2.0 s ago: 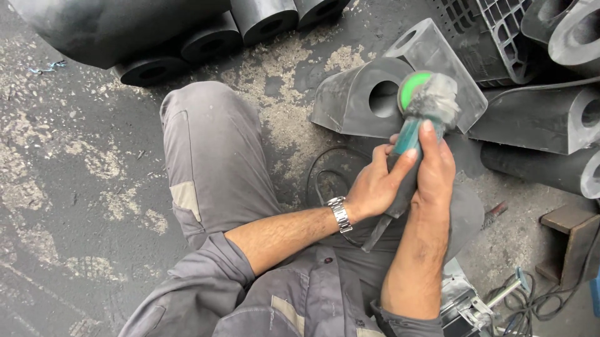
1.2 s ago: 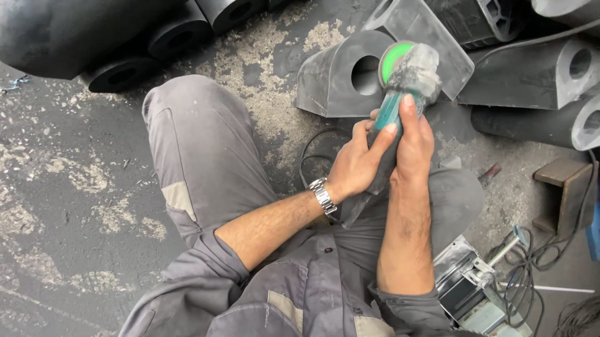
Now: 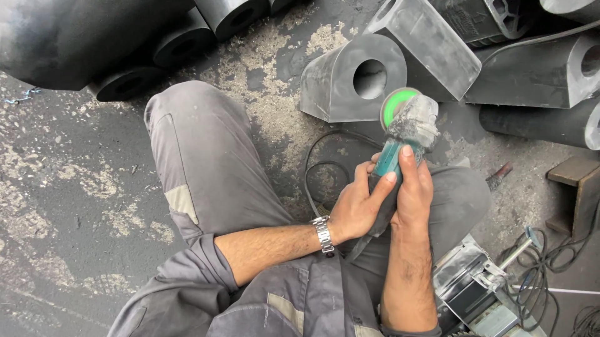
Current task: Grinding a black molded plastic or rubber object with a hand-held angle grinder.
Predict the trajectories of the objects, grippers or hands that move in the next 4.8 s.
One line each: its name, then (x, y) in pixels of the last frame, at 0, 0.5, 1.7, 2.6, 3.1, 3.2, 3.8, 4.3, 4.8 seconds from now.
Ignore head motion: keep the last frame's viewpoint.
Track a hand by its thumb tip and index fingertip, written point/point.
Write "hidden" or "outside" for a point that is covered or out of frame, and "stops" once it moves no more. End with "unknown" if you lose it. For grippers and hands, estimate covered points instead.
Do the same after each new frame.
teal angle grinder with green disc: (396, 157) (400, 164) (450, 190) (414, 170) (377, 145) (381, 156) (375, 124) (385, 111) (388, 108)
left hand: (388, 178)/(372, 163) (390, 185)/(375, 168) (408, 125)/(427, 87) (396, 185)/(381, 181) (365, 169)/(356, 155) (367, 180)/(359, 164) (367, 150)/(359, 137) (377, 138)/(367, 130) (375, 131)/(367, 125)
right hand: (408, 150)/(391, 149) (410, 157)/(394, 157) (481, 190)/(449, 173) (437, 162)/(409, 158) (386, 140)/(374, 140) (388, 146)/(376, 144) (378, 114)/(371, 115) (390, 101)/(380, 105) (386, 93)/(378, 100)

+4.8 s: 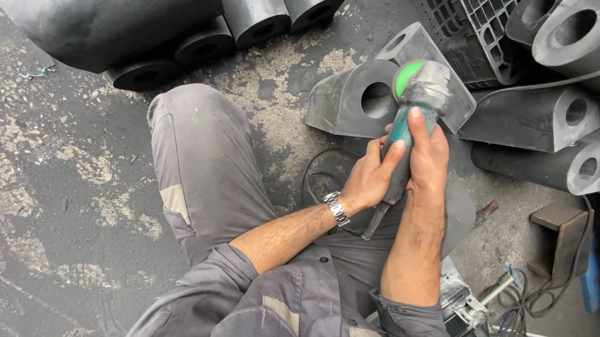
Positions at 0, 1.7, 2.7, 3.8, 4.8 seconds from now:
teal angle grinder with green disc: (410, 126) (439, 167) (450, 190) (446, 185) (457, 193)
black D-shaped rubber block with hole: (352, 99) (352, 99) (352, 99) (352, 99) (385, 109)
left hand: (397, 145)/(385, 140) (409, 150)/(407, 110) (424, 133)/(424, 91) (395, 157)/(382, 111) (416, 141)/(403, 118)
right hand: (411, 111)/(401, 118) (452, 182)/(427, 174) (475, 189)/(444, 178) (472, 183)/(443, 171) (486, 196)/(454, 183)

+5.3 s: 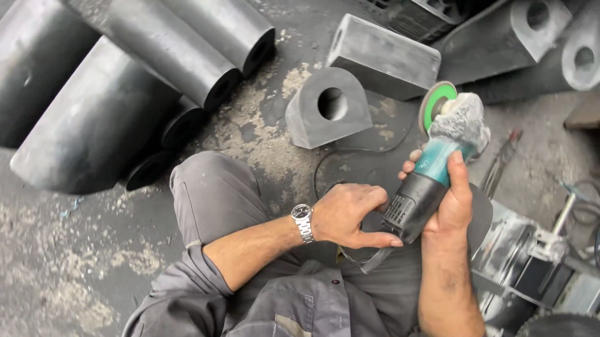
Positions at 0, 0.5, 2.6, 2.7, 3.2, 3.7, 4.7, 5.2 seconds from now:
teal angle grinder with green disc: (436, 161) (416, 163) (215, 29) (216, 28) (244, 18) (319, 21) (325, 84) (293, 100)
rusty steel beam stool: (585, 114) hidden (543, 197) (543, 202) (535, 188) hidden hidden (339, 260)
left hand: (393, 247)/(376, 212) (376, 235)/(368, 202) (209, 36)/(227, 36) (212, 36)/(230, 36) (236, 7)/(260, 9) (321, 37)/(325, 41) (338, 101)/(338, 92) (293, 73)/(298, 81)
right hand: (462, 154)/(431, 147) (430, 132)/(418, 133) (532, 193)/(516, 198) (534, 196)/(517, 202) (554, 206)/(555, 213) unknown

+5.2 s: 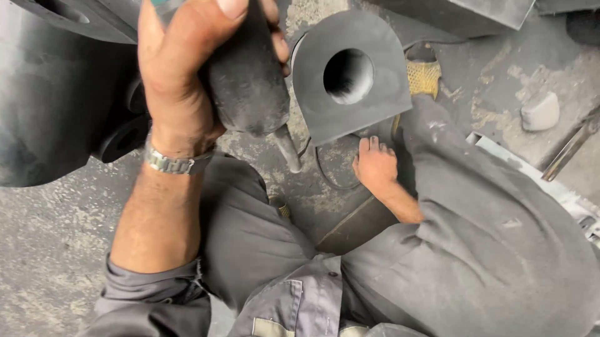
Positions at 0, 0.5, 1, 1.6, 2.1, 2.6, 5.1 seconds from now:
teal angle grinder with green disc: (239, 56) (129, 46) outside outside outside outside outside
black D-shaped rubber block with hole: (349, 80) (349, 80) (349, 80) (273, 40) (222, 76) (228, 47) outside
rusty steel beam stool: (361, 225) (335, 198) stops
left hand: (223, 8)/(244, 19) (145, 21)/(155, 7) outside (289, 104)/(258, 64) (237, 114)/(196, 77) (249, 54)/(205, 30) outside
right hand: (355, 162)/(365, 146) (442, 85)/(451, 59) outside outside outside outside outside

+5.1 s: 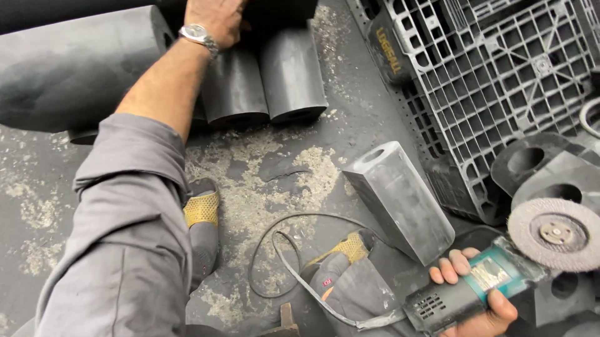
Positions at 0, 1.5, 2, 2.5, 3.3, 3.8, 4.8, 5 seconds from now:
teal angle grinder with green disc: (492, 271) hidden outside (450, 311) (402, 267) (394, 265) (375, 254) (379, 255)
dusty gray D-shaped rubber block with hole: (398, 201) (383, 137) (366, 128) stops
left hand: (235, 19)/(237, 5) (389, 210)/(414, 169) outside outside (365, 276)/(390, 260) (357, 277)/(391, 268) (348, 272)/(382, 278) (352, 278)/(382, 275)

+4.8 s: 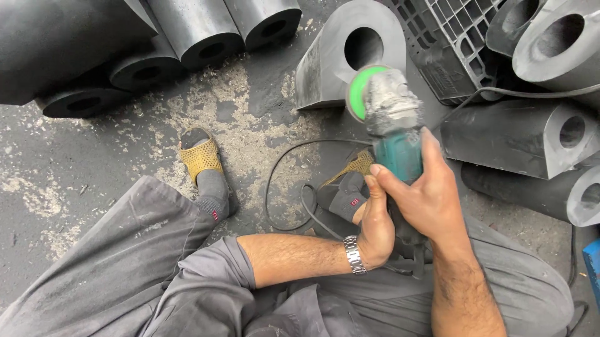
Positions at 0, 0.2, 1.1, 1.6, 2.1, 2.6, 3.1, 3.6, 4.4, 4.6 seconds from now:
teal angle grinder with green disc: (397, 154) (402, 155) (381, 155) (389, 145) (399, 144) (382, 142) (373, 137) (439, 162) (424, 157) (412, 158)
left hand: (373, 181)/(402, 184) (378, 186)/(401, 183) (357, 184)/(379, 172) (362, 176)/(386, 181) (365, 168)/(387, 169) (353, 169)/(381, 160) (348, 167)/(379, 159) (432, 195)/(414, 182) (410, 175)/(414, 175) (396, 178)/(406, 174)
right hand: (378, 168)/(416, 131) (380, 169)/(414, 132) (363, 171)/(401, 125) (361, 166)/(398, 121) (368, 156)/(408, 119) (361, 157)/(407, 113) (356, 156)/(398, 110) (439, 155)/(431, 151) (418, 149)/(414, 146) (403, 153)/(407, 147)

